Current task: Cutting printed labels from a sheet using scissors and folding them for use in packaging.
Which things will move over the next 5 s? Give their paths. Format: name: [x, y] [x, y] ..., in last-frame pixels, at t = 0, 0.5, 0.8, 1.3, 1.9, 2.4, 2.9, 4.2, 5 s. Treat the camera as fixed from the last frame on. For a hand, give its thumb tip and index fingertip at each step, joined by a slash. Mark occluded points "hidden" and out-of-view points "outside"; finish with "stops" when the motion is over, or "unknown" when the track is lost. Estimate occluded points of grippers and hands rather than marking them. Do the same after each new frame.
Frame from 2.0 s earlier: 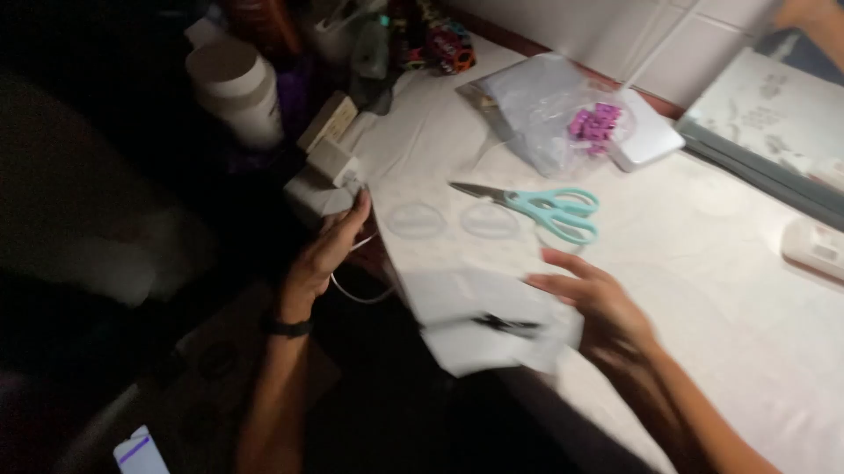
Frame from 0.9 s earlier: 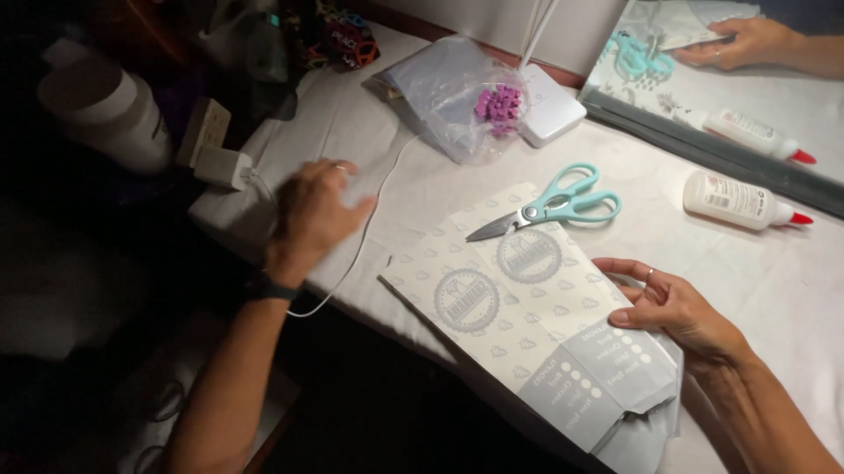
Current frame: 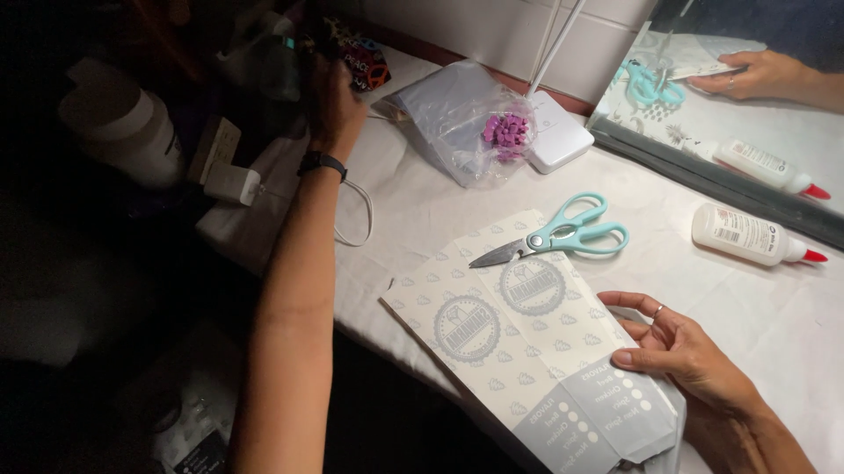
stack of printed paper sleeves: [538, 340] [522, 355] [532, 357] [615, 407] [784, 430] [826, 405] outside [803, 454] [812, 462]
light blue scissors: [554, 237] [554, 237] [554, 237] [485, 200] [472, 214] stops
white power cable: [363, 195] [309, 143] [349, 195] stops
left hand: [342, 96]/[347, 78] [308, 187]/[316, 192] [478, 225]/[476, 213] [469, 228]/[454, 202] [712, 357]/[719, 299] [692, 351]/[695, 341] [788, 381]/[771, 357] [698, 367]/[655, 341] [690, 388]/[646, 343]
right hand: [613, 360]/[598, 301] [604, 367]/[589, 305] [608, 369]/[594, 309] [707, 435]/[689, 360] outside outside outside outside outside

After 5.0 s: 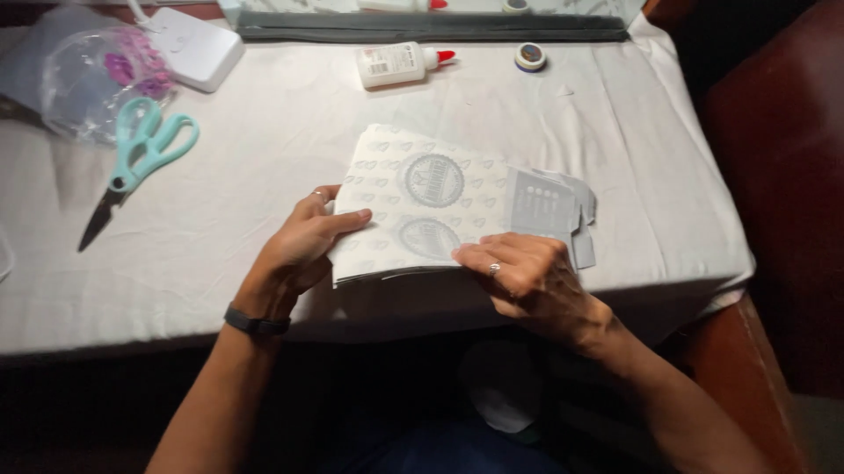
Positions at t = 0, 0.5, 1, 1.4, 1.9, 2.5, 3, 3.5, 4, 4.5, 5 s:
stack of printed paper sleeves: [455, 208] [448, 206] [449, 206] [454, 206] [465, 223] [477, 184] [475, 185] [466, 187] [514, 133] [496, 154] [490, 155]
left hand: [370, 208]/[354, 195] [374, 210]/[358, 190] [376, 213]/[361, 187] [380, 216]/[360, 163] [382, 226]/[370, 191] [428, 194]/[296, 59] [385, 193]/[381, 199] [378, 178]/[366, 165] [374, 192]/[356, 158] [392, 178]/[366, 165] [387, 197]/[358, 175]
right hand: [472, 263]/[457, 260] [454, 262]/[461, 259] [449, 263]/[454, 259] [464, 233]/[469, 206] [493, 192]/[495, 149] [535, 120]/[519, 115] [553, 178]/[571, 167] [550, 196]/[559, 175] [574, 174]/[632, 129] [560, 162]/[586, 148] [565, 180]/[595, 152]

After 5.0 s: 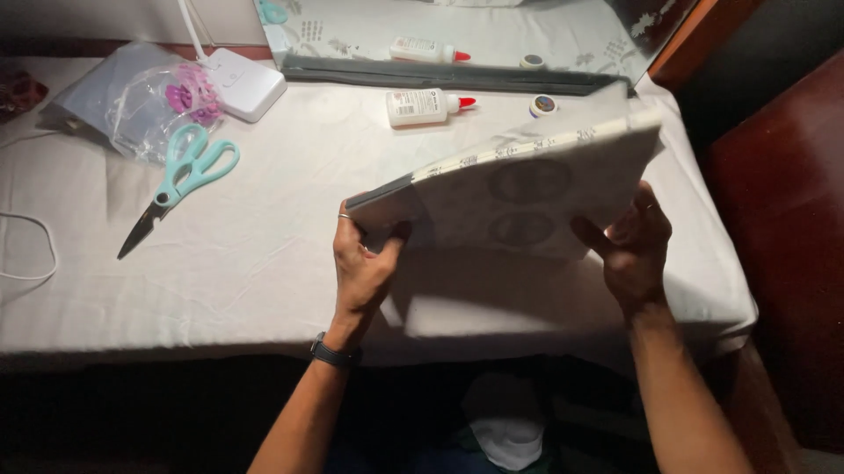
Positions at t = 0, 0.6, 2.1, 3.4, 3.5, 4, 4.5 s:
stack of printed paper sleeves: [508, 195] [508, 188] [507, 234] [465, 258] [466, 255] [466, 261] [456, 278]
left hand: [410, 228]/[386, 206] [407, 227]/[388, 211] [400, 235]/[378, 224] [439, 280]/[435, 251] [439, 277]/[435, 250] [441, 266]/[434, 252] [443, 261]/[433, 240]
right hand: [576, 222]/[605, 198] [608, 176]/[631, 86] [602, 224]/[642, 201] [514, 242]/[540, 194] [514, 242]/[538, 196] [519, 218]/[516, 213] [392, 174]/[381, 163]

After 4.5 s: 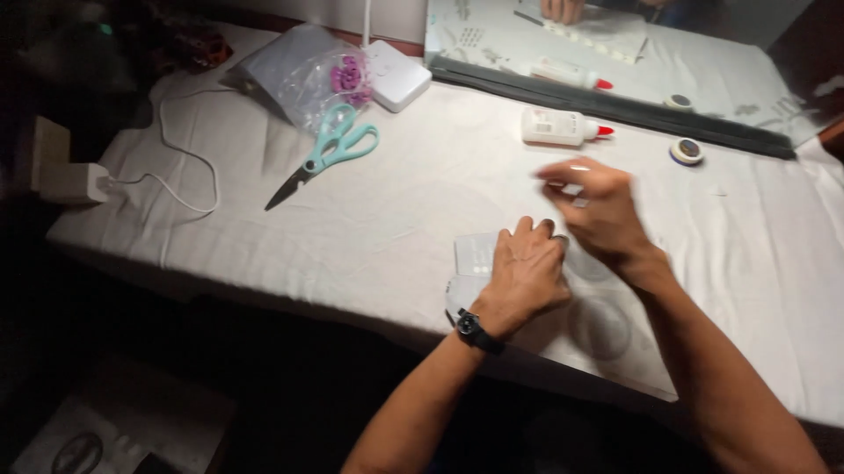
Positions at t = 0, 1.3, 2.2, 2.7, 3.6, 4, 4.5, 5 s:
stack of printed paper sleeves: [574, 305] [586, 304] [607, 298] [618, 298] [628, 294] stops
light blue scissors: [324, 154] [782, 341] [742, 343] [742, 342] [732, 340] [720, 325] [717, 317] [711, 317]
left hand: [563, 285]/[555, 261] [646, 241]/[624, 230] [626, 237]/[640, 234] [643, 252]/[653, 241] [610, 227]/[651, 236] [627, 234]/[648, 232] [637, 235]/[647, 231] [628, 230]/[648, 230]
right hand: [541, 188]/[535, 175] [754, 378]/[809, 373] [719, 368]/[781, 367] [720, 368]/[783, 366] [708, 377]/[765, 358] [689, 363]/[760, 342] [685, 352]/[757, 333] [681, 349]/[747, 340]

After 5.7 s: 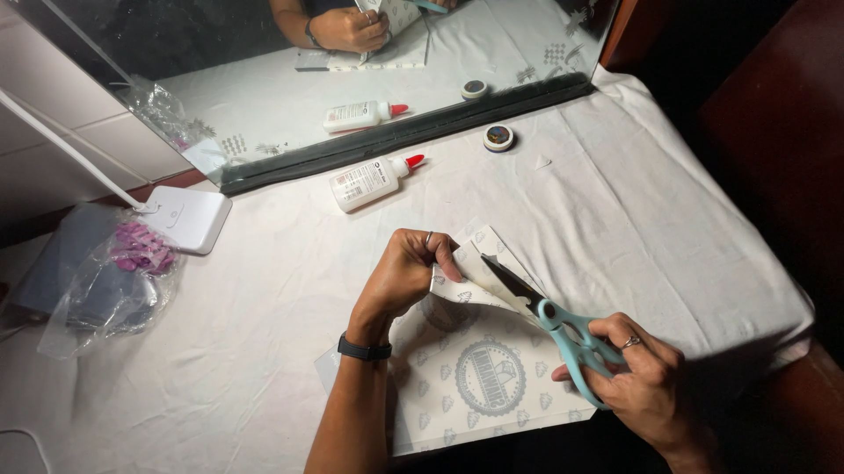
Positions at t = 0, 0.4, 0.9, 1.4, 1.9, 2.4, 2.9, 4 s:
stack of printed paper sleeves: [466, 355] [464, 355] [467, 354] [458, 353] [460, 355] [475, 357] [469, 330] [388, 412]
light blue scissors: [561, 327] [552, 320] [606, 287] [562, 231] [596, 176] [527, 183] [255, 262] [70, 283]
left hand: [465, 283]/[457, 281] [449, 282]/[459, 281] [483, 280]/[459, 262] [469, 285]/[476, 216] [474, 282]/[472, 217] [479, 259]/[482, 219] [545, 273]/[554, 273] outside
right hand: [548, 371]/[592, 344] [538, 368]/[582, 336] [591, 328]/[617, 307] [575, 265]/[600, 244] [596, 209]/[631, 200] [542, 217]/[553, 194] [284, 270]/[270, 241] [72, 313]/[95, 284]

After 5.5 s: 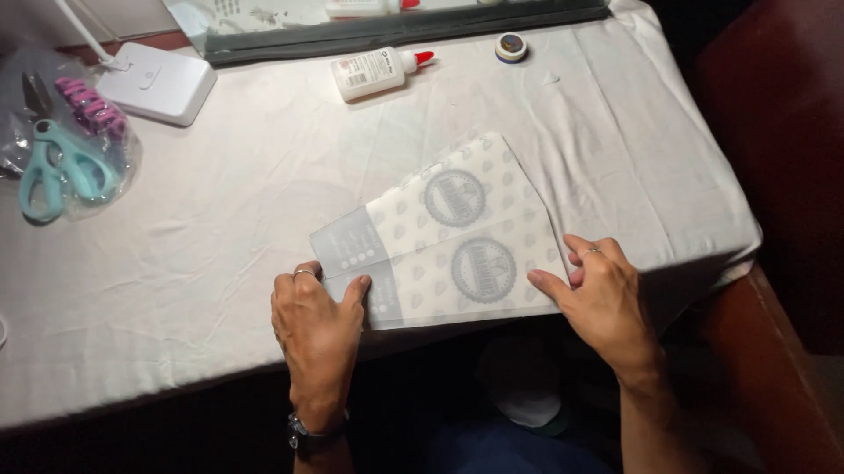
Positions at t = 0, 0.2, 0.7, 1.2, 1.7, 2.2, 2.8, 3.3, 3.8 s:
stack of printed paper sleeves: [442, 248] [445, 246] [447, 250] [465, 214] [497, 197] [497, 173] [494, 203] [495, 188] [490, 189]
left hand: [366, 281]/[312, 267] [368, 281]/[320, 276] [363, 287]/[312, 265] [378, 275]/[366, 247] [402, 248]/[377, 230] [392, 239]/[379, 232] [404, 255]/[376, 243] [390, 255]/[371, 236] [370, 249]/[355, 233]
right hand: [534, 278]/[567, 237] [533, 264]/[565, 244] [538, 250]/[558, 221] [545, 221]/[556, 189] [543, 204]/[588, 176] [543, 177]/[582, 166] [555, 200]/[582, 175] [567, 188]/[602, 151] [571, 188]/[596, 154]

